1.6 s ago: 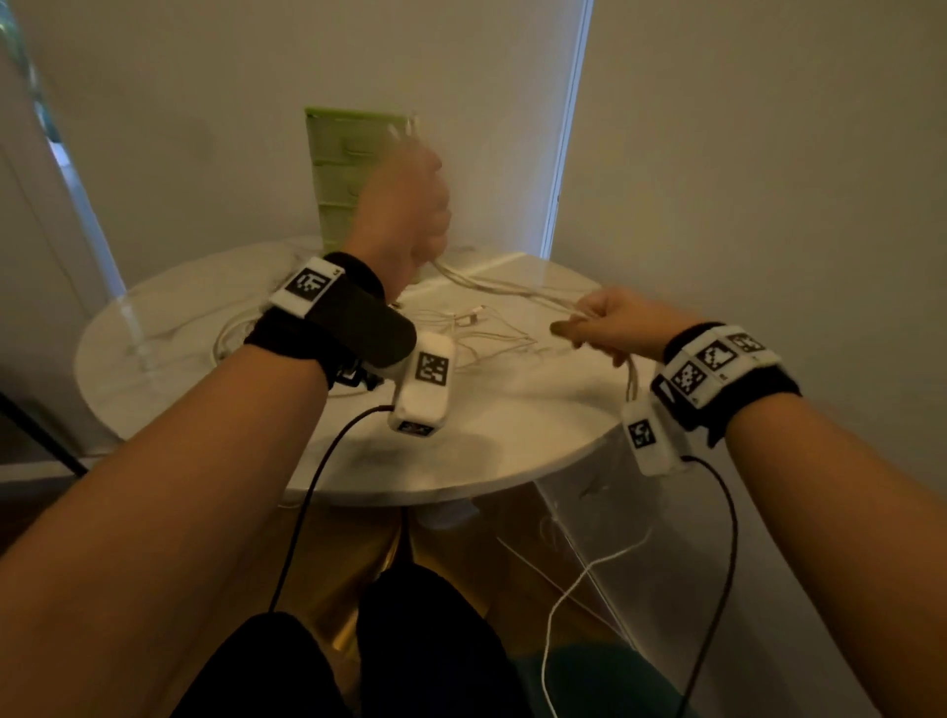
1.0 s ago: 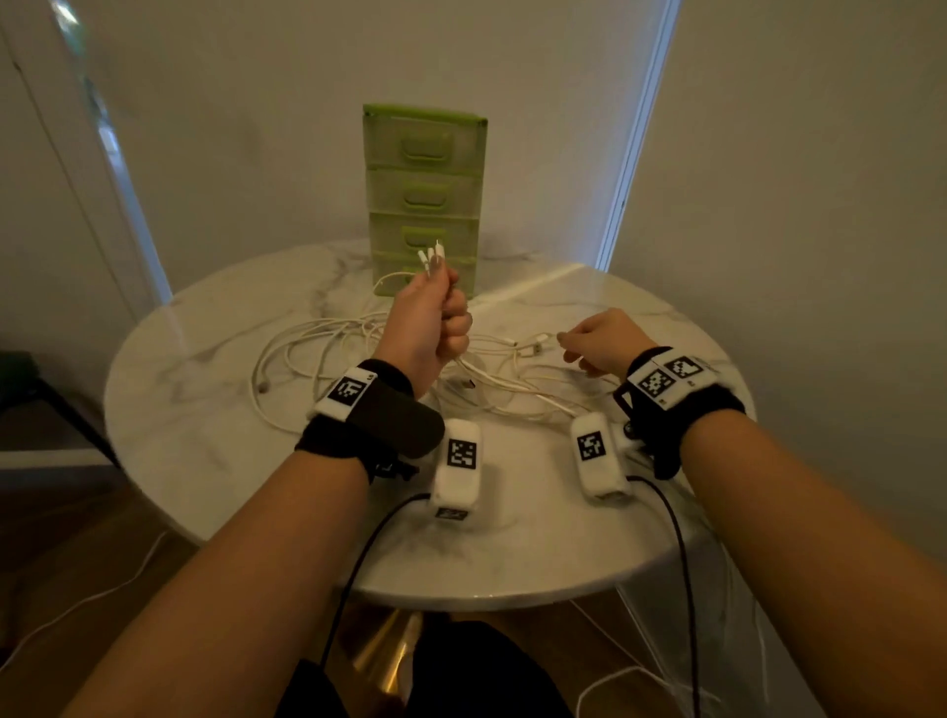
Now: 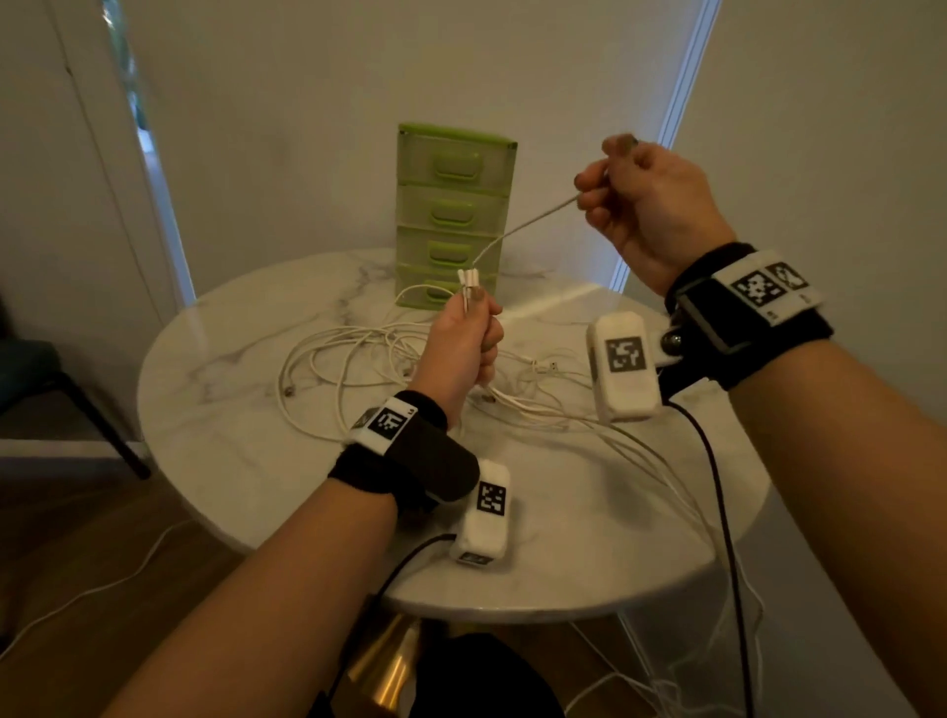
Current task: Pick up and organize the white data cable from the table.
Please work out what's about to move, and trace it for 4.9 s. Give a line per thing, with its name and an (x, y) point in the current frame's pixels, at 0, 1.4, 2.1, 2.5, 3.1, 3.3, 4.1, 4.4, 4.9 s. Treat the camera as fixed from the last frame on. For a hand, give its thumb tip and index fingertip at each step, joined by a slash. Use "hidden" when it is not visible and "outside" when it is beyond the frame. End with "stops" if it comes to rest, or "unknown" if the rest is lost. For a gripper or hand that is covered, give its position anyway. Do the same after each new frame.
bunch of white data cables: (485, 388) (533, 346) (468, 362) (422, 356) (470, 394) (431, 370) (508, 373) (491, 351) (502, 370)
thin white data cable: hidden hidden (520, 362) (521, 345) (530, 324) (535, 301) (628, 355) (563, 278) (588, 342)
left hand: (479, 292)/(493, 314) (528, 240)/(558, 275) (449, 271)/(471, 298) (383, 265)/(412, 287) (525, 320)/(512, 334) (439, 275)/(437, 289) (580, 272)/(573, 282) (528, 242)/(530, 251) (578, 262)/(549, 294)
right hand: (614, 142)/(602, 146) (527, 251)/(520, 312) (537, 363)/(545, 371) (585, 333)/(597, 352) (533, 315)/(537, 324) (601, 311)/(593, 320) (562, 279)/(568, 264) (583, 308)/(582, 304) (565, 281)/(551, 298)

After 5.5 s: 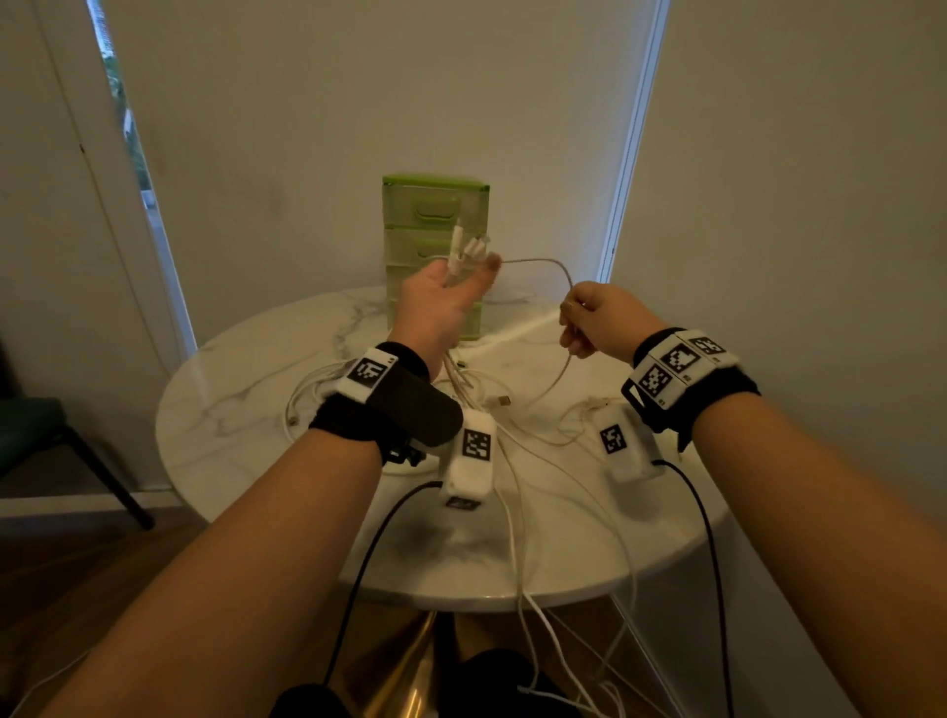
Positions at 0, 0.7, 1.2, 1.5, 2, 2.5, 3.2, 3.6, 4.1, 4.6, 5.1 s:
bunch of white data cables: (453, 370) (483, 319) (533, 377) (507, 355) (538, 393) (506, 364) (478, 420) (464, 428) (469, 422) (489, 426) (498, 407)
thin white data cable: (559, 266) (595, 243) (656, 355) hidden hidden hidden hidden hidden hidden hidden hidden
white data cable: hidden (608, 426) (608, 426) (608, 426) (608, 426) (608, 426) (608, 426) (608, 426) (550, 412) (551, 356) (548, 322)
left hand: (493, 254)/(485, 271) (464, 194)/(482, 194) (586, 280)/(583, 299) (532, 211)/(533, 261) (555, 218)/(542, 281) (492, 215)/(496, 272) (481, 306)/(481, 345) (460, 322)/(463, 357) (443, 316)/(455, 352) (477, 313)/(490, 337) (498, 323)/(507, 330)
right hand: (564, 299)/(561, 323) (708, 306)/(689, 323) (580, 268)/(568, 271) (627, 370)/(609, 374) (519, 373)/(514, 350) (522, 413)/(521, 422) (587, 384)/(585, 391) (555, 395)/(551, 396) (540, 412)/(552, 413) (554, 347)/(558, 358) (589, 322)/(579, 334)

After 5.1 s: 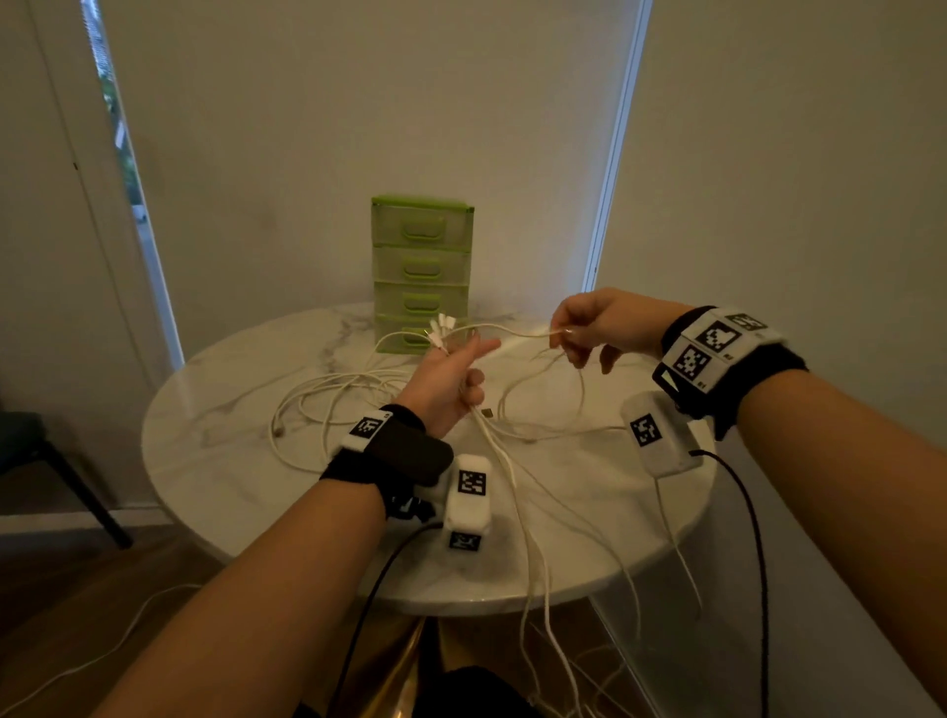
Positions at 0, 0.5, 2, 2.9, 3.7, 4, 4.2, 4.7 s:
bunch of white data cables: (479, 417) (453, 372) (452, 366) (441, 399) (468, 417) (468, 395) (425, 373) (490, 429)
white data cable: (518, 333) (526, 351) (486, 349) (526, 320) (525, 338) (522, 327) (530, 326) (563, 349)
left hand: (480, 337)/(488, 344) (432, 308)/(443, 311) (408, 278)/(439, 307) (465, 302)/(465, 314) (517, 317)/(509, 338) (490, 282)/(498, 297) (428, 267)/(438, 279) (544, 324)/(548, 339)
right hand: (565, 336)/(555, 347) (624, 391)/(625, 399) (501, 356)/(499, 379) (562, 341)/(563, 372) (519, 314)/(540, 349) (541, 339)/(557, 370) (599, 340)/(615, 375) (559, 329)/(570, 368)

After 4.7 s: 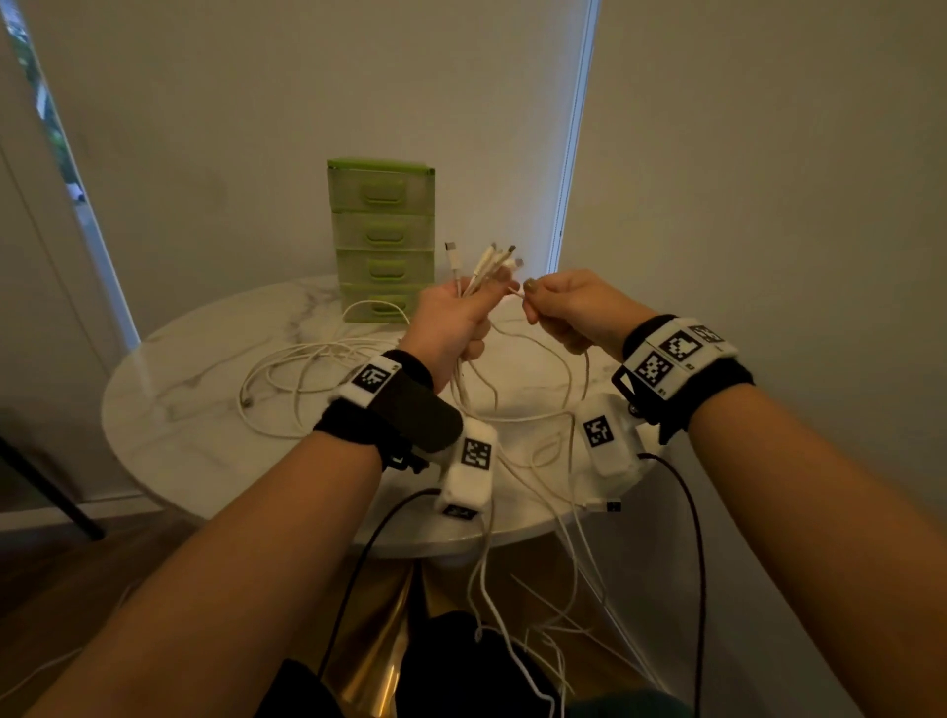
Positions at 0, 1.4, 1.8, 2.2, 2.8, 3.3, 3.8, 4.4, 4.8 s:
bunch of white data cables: (459, 382) (482, 368) (426, 390) (382, 390) (381, 398) (386, 402) (413, 390) (388, 402) (390, 407)
left hand: (506, 277)/(511, 291) (484, 249)/(484, 289) (417, 290)/(418, 323) (325, 302)/(353, 330) (340, 308)/(346, 342) (357, 300)/(362, 337) (360, 301)/(382, 334) (361, 312)/(377, 346) (394, 310)/(383, 341)
right hand: (521, 281)/(532, 317) (492, 293)/(469, 324) (430, 407)/(414, 391) (448, 334)/(445, 345) (427, 386)/(441, 373) (471, 329)/(474, 338) (461, 289)/(461, 294) (471, 283)/(467, 284) (440, 378)/(452, 367)

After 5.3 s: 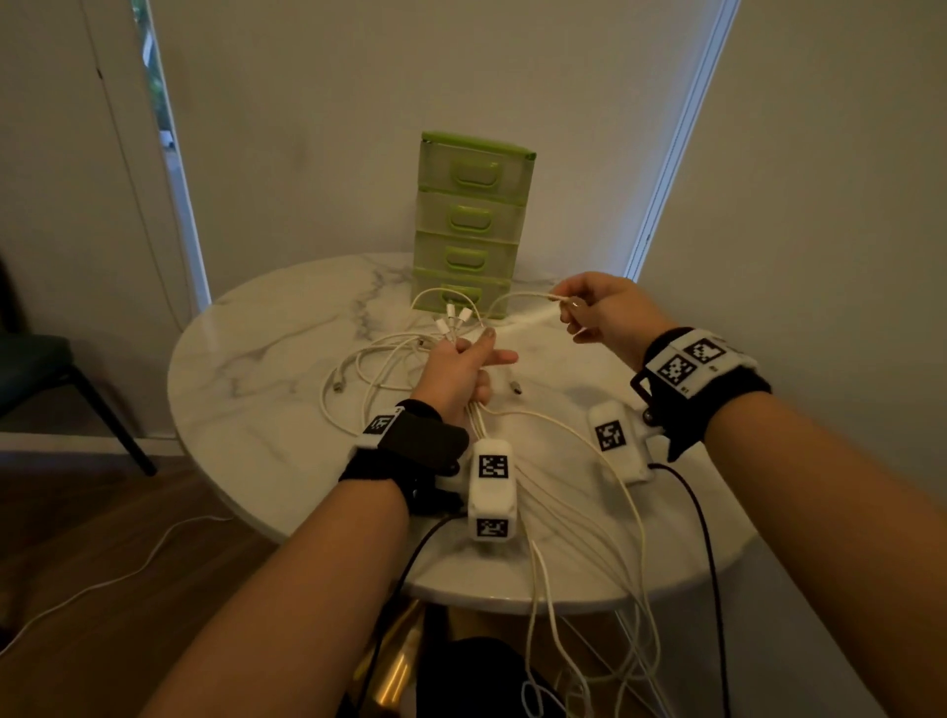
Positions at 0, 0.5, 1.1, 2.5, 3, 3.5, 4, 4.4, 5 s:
bunch of white data cables: (476, 415) (499, 359) (499, 349) (451, 342) (450, 358) (458, 344) (449, 332) (465, 348) (485, 353)
long white data cable: (525, 295) (562, 330) (560, 318) (545, 310) (523, 275) (517, 266) (525, 319) (505, 273) (525, 281)
left hand: (490, 329)/(481, 339) (507, 281)/(497, 281) (511, 269)/(500, 270) (457, 270)/(445, 271) (486, 275)/(481, 285) (473, 257)/(491, 270) (435, 255)/(448, 254) (481, 262)/(500, 265) (507, 256)/(528, 259)
right hand: (573, 307)/(555, 299) (630, 381)/(610, 388) (555, 297)/(541, 307) (604, 361)/(593, 364) (538, 292)/(522, 300) (540, 285)/(529, 295) (589, 371)/(580, 382) (510, 285)/(494, 290) (528, 294)/(510, 309)

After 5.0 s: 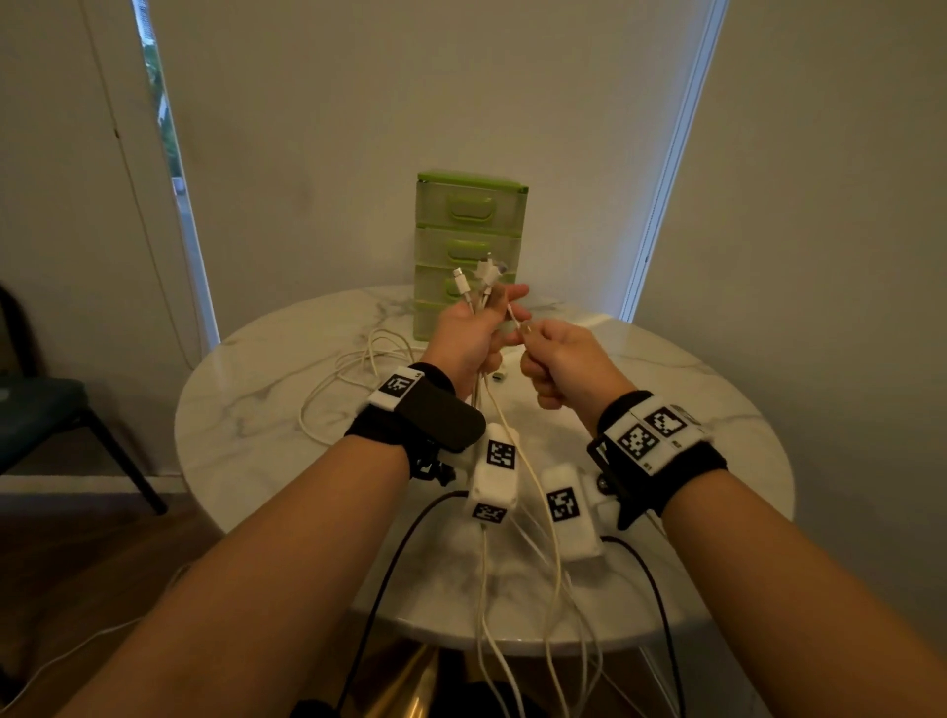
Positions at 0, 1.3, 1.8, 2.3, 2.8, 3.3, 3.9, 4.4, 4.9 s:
bunch of white data cables: (484, 385) (560, 351) (477, 398) (443, 411) (427, 413) (437, 423) (487, 407) (504, 405) (493, 398)
long white data cable: (333, 388) (333, 388) (333, 388) (333, 388) (333, 388) (501, 362) (538, 388) (550, 373) (527, 379)
left hand: (501, 290)/(522, 292) (535, 219)/(554, 253) (431, 274)/(445, 295) (434, 312)/(426, 340) (420, 331)/(407, 361) (430, 326)/(422, 363) (497, 325)/(503, 335) (501, 319)/(527, 334) (525, 306)/(547, 318)
right hand: (523, 326)/(506, 341) (538, 378)/(522, 376) (554, 475)/(556, 492) (509, 378)/(514, 363) (496, 400)/(497, 395) (524, 340)/(510, 343) (608, 381)/(565, 373) (625, 385)/(592, 386) (574, 341)/(557, 350)

